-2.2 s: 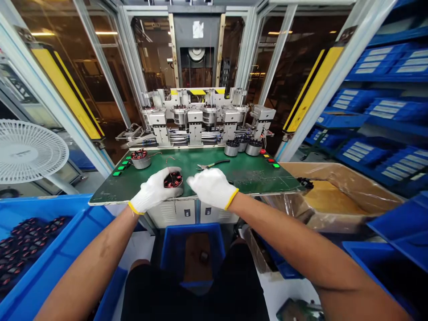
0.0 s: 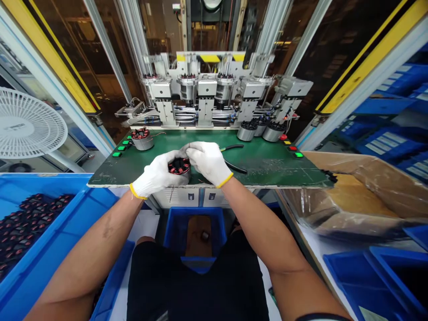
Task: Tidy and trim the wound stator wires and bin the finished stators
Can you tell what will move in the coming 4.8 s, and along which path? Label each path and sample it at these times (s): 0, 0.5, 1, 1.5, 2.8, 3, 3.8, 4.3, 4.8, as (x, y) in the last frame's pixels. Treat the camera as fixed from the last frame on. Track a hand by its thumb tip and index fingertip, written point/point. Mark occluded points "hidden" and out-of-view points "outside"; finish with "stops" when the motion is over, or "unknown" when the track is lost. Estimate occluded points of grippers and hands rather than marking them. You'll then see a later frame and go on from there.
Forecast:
left hand: (186, 178)/(186, 160) (184, 171)/(189, 158) (178, 173)/(188, 171) (181, 173)/(193, 172) (184, 154)/(188, 151) (183, 176)/(186, 168) (188, 167)/(188, 166) (190, 172)/(188, 161) (187, 175)/(188, 151)
right hand: (189, 150)/(180, 153) (191, 184)/(190, 188) (190, 169)/(183, 161) (199, 169)/(197, 167) (192, 188)/(193, 186) (189, 191)/(191, 189) (188, 187)/(192, 186) (202, 175)/(202, 176) (175, 185)/(173, 166)

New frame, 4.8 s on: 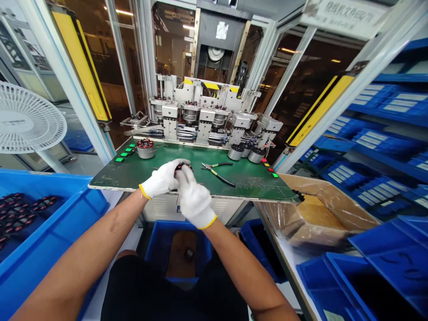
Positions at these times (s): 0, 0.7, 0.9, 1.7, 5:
left hand: (187, 183)/(190, 164) (187, 184)/(189, 166) (186, 185)/(189, 166) (179, 185)/(190, 169) unknown
right hand: (178, 191)/(177, 175) (197, 177)/(199, 184) (191, 183)/(194, 181) (186, 189)/(179, 195) unknown

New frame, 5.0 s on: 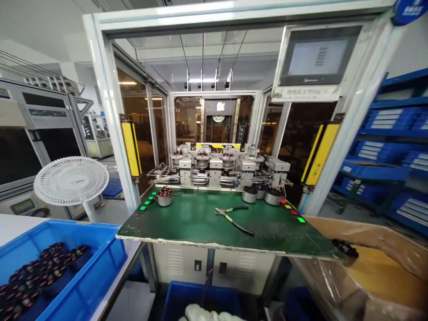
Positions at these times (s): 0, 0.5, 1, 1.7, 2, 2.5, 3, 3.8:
wire cutters with green and black handles: (231, 217) (226, 221) (236, 296) outside outside outside outside outside

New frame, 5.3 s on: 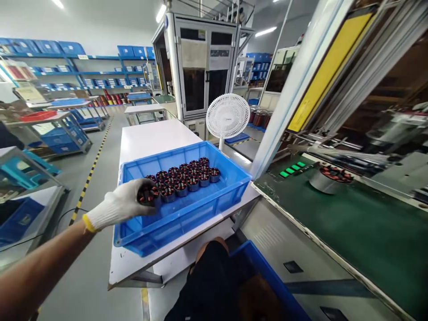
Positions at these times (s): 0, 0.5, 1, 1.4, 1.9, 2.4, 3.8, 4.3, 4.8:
copper-wound steel stator: (329, 178) (329, 178) (329, 178) (328, 186) (365, 249) (373, 251) (423, 264) outside outside
left hand: (154, 212)/(152, 189) (149, 218)/(152, 214) unknown

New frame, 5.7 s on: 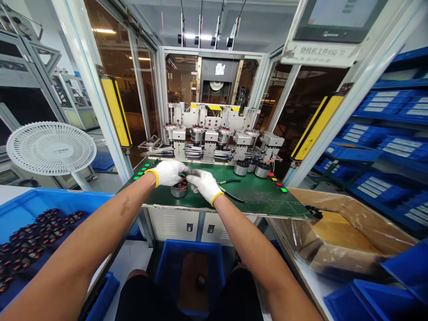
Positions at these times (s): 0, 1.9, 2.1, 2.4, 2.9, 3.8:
right hand: (189, 178)/(188, 176) (197, 186)/(195, 182) (186, 192)/(183, 181) (179, 205)/(175, 200) (200, 174)/(195, 172) (174, 213)/(170, 219)

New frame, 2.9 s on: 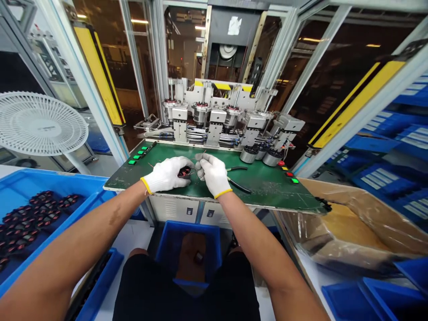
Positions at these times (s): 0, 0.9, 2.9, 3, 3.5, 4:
left hand: (189, 181)/(193, 167) (198, 177)/(195, 170) (182, 166)/(189, 165) (192, 161)/(197, 162) (187, 183)/(190, 180) unknown
right hand: (205, 159)/(199, 157) (173, 202)/(170, 208) (202, 189)/(201, 191) (197, 192)/(196, 193) (192, 200)/(191, 196) (194, 182)/(191, 167)

